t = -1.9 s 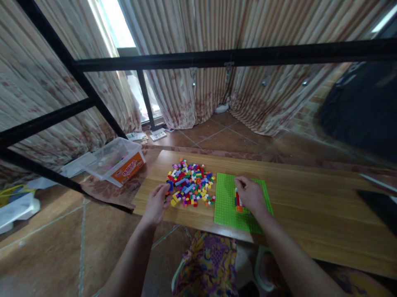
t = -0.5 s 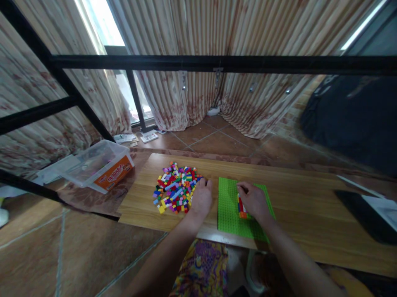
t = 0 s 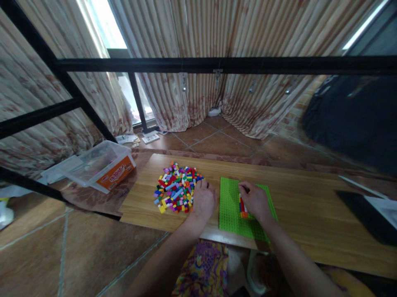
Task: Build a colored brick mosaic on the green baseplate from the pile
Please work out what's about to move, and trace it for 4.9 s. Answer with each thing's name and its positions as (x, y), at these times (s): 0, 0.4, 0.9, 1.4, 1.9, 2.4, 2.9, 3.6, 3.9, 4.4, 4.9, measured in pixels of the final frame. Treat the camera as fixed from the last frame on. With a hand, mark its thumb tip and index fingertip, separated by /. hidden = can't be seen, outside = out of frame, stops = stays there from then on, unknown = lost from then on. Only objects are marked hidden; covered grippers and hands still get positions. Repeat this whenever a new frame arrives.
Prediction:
left hand: (214, 191)/(213, 193) (195, 182)/(198, 175) (196, 181)/(197, 179) (177, 173)/(183, 173) (182, 180)/(179, 180) (175, 183)/(176, 182) unknown

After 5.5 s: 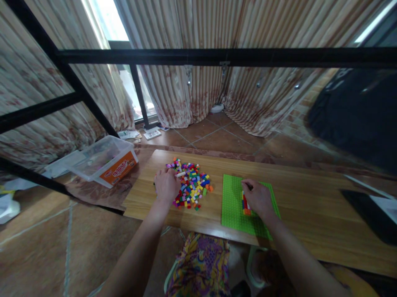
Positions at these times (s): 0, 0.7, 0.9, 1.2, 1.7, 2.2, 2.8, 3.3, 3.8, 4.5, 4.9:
left hand: (175, 177)/(176, 176) (187, 176)/(191, 173) (181, 179)/(187, 173) (193, 180)/(196, 176) (194, 179)/(196, 177) (206, 194)/(209, 189) (191, 184)/(192, 179) (191, 181)/(192, 179) (190, 177)/(193, 175) (188, 178)/(191, 185) (193, 177)/(194, 175)

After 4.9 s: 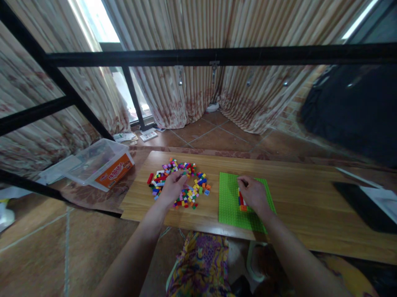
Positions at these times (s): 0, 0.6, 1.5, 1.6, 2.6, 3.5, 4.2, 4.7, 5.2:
purple square brick: hidden hidden (184, 180) (186, 181) hidden (188, 185) (205, 235) (212, 287) (188, 269)
right hand: (240, 180)/(236, 182) (240, 180)/(236, 181) (240, 180)/(237, 181) (240, 180)/(236, 182) (240, 180)/(236, 182) (239, 180)/(235, 182) (209, 238)/(196, 224) (221, 275)/(207, 263) (200, 240)/(201, 242)

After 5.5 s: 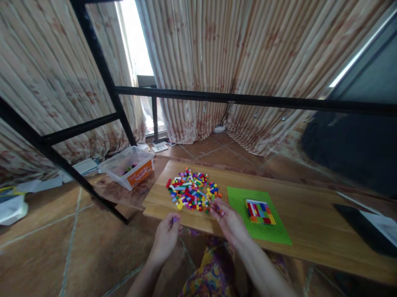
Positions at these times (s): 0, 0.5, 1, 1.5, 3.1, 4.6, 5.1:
purple square brick: (175, 219) (175, 202) (177, 205) (180, 209) hidden (197, 215) (181, 215)
left hand: (181, 219)/(181, 220) (178, 208)/(178, 205) (187, 206)/(183, 201) (189, 201)/(187, 199) (202, 202)/(201, 209) (207, 214)/(205, 208) (189, 211)/(187, 207)
right hand: (217, 203)/(216, 201) (202, 182)/(201, 180) (205, 182)/(200, 180) (198, 185)/(197, 182) (208, 198)/(206, 203) (206, 200)/(204, 204) (202, 186)/(199, 183)

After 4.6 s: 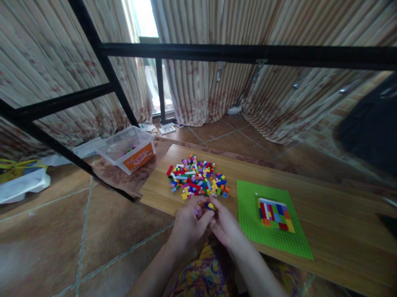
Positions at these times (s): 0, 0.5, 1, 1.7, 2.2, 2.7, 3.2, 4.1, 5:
purple square brick: (197, 211) (180, 207) hidden hidden hidden hidden hidden (231, 198) (227, 207)
left hand: (209, 212)/(208, 204) (189, 204)/(188, 199) (189, 205)/(190, 199) (186, 194)/(184, 183) (181, 184)/(181, 181) (180, 189)/(183, 186) (181, 186)/(182, 184) (218, 200)/(223, 188) (209, 209)/(210, 207)
right hand: (209, 195)/(206, 199) (206, 177)/(204, 173) (195, 179)/(189, 179) (205, 183)/(199, 178) (190, 179)/(189, 177) (190, 178)/(190, 177) (193, 174)/(191, 176) (229, 202)/(225, 192) (228, 179)/(221, 173)

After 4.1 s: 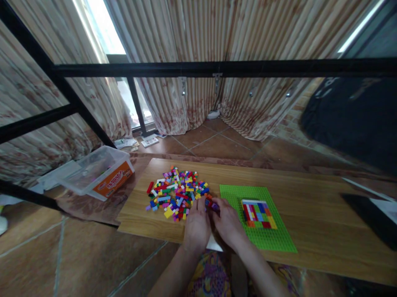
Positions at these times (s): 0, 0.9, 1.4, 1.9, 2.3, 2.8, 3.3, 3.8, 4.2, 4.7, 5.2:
small red brick: hidden hidden hidden hidden (190, 201) (189, 219) (193, 223) (217, 201) (214, 201) stops
purple square brick: (215, 207) (212, 217) stops
purple square brick: (208, 202) (204, 210) stops
left hand: (203, 212)/(207, 198) (195, 224)/(196, 221) (195, 224)/(197, 222) (195, 224)/(197, 223) (183, 214)/(185, 206) (187, 220)/(189, 216) (189, 222)/(193, 224) (173, 196)/(174, 193) (159, 196)/(166, 185) (171, 172)/(178, 166) (168, 173)/(171, 172)
right hand: (215, 211)/(210, 201) (212, 187)/(204, 182) (200, 178)/(193, 176) (187, 176)/(189, 175) (187, 205)/(185, 197) (186, 226)/(186, 217) (192, 228)/(191, 220) (217, 204)/(215, 198) (218, 206)/(215, 197) (216, 206)/(213, 203) (217, 206)/(213, 203)

